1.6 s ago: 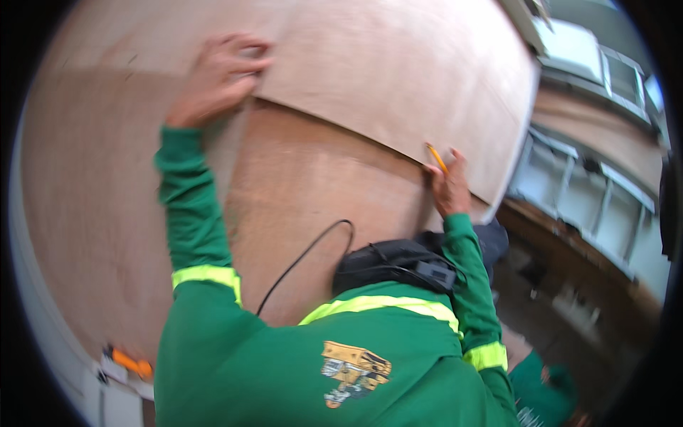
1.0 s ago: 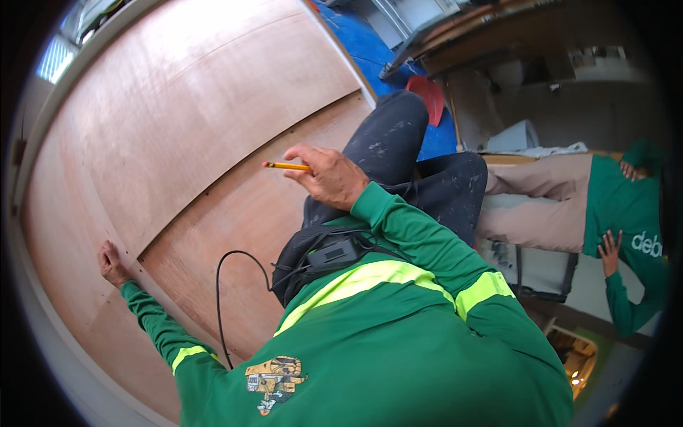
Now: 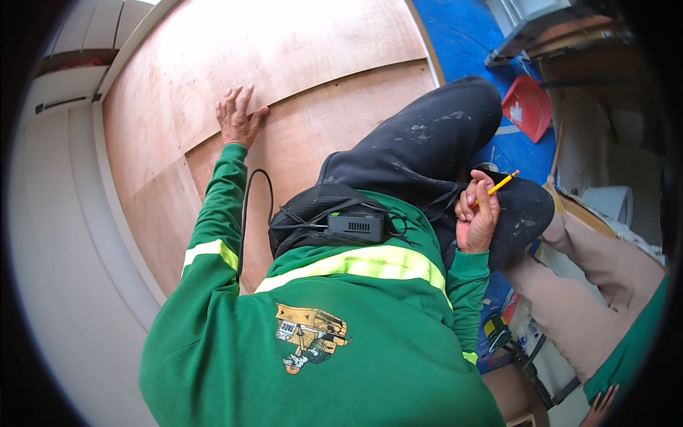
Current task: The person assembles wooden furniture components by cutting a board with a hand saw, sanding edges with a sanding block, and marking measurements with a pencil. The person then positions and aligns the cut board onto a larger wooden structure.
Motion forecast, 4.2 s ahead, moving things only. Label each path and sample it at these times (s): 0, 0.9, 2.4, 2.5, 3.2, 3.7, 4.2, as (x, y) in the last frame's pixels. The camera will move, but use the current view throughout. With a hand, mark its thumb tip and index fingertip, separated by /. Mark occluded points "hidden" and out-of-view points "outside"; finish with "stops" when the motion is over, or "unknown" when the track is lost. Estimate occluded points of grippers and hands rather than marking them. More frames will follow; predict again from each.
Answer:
plywood board: (277, 48) (277, 48) (277, 48) (277, 48) (247, 24) (272, 23) (268, 16)
yellow pencil: (496, 188) (475, 145) (328, 149) (328, 143) hidden hidden hidden
left hand: (268, 107)/(252, 83) (246, 117)/(227, 102) (260, 131)/(248, 110) (261, 129)/(250, 108) (187, 127)/(177, 146) (174, 112)/(175, 122) (191, 82)/(184, 98)
right hand: (485, 181)/(475, 171) (460, 145)/(450, 136) (342, 139)/(339, 137) (344, 134)/(343, 130) (362, 63)/(373, 73) (354, 58)/(371, 68) (400, 54)/(417, 68)

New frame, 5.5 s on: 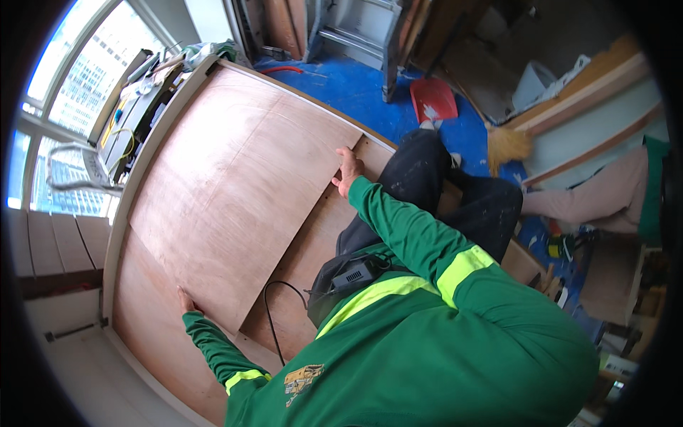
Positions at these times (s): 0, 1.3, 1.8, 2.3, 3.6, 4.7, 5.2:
plywood board: (235, 187) (286, 115) (397, 164) (390, 152) (369, 153) (340, 132) (315, 131)
white sanding block: hidden (563, 286) (550, 295) (539, 302) (497, 136) (473, 123) (476, 112)
left hand: (174, 283)/(190, 283) (192, 268)/(199, 262) (401, 214)/(421, 226) (407, 213)/(430, 238) (376, 109)/(378, 89) (265, 107)/(253, 104) (330, 9)/(309, 13)
right hand: (338, 147)/(339, 154) (389, 60)/(381, 63) (542, 303)/(550, 306) (542, 306)/(538, 311) (473, 142)/(466, 143) (440, 123)/(438, 127) (447, 130)/(441, 130)

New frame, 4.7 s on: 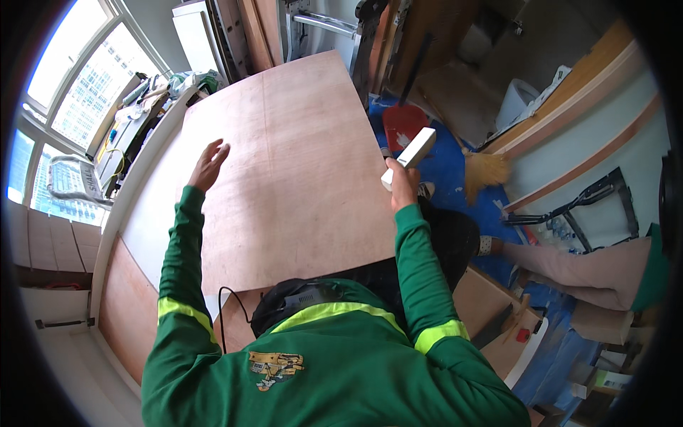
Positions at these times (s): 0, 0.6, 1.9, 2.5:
plywood board: (286, 171) (283, 164) (296, 24) (262, 20)
white sanding block: (409, 158) (411, 146) (526, 88) hidden
left hand: (224, 147)/(220, 142) (298, 44)/(282, 48) unknown
right hand: (388, 158)/(388, 161) (384, 167)/(381, 166) (517, 112)/(483, 103) unknown

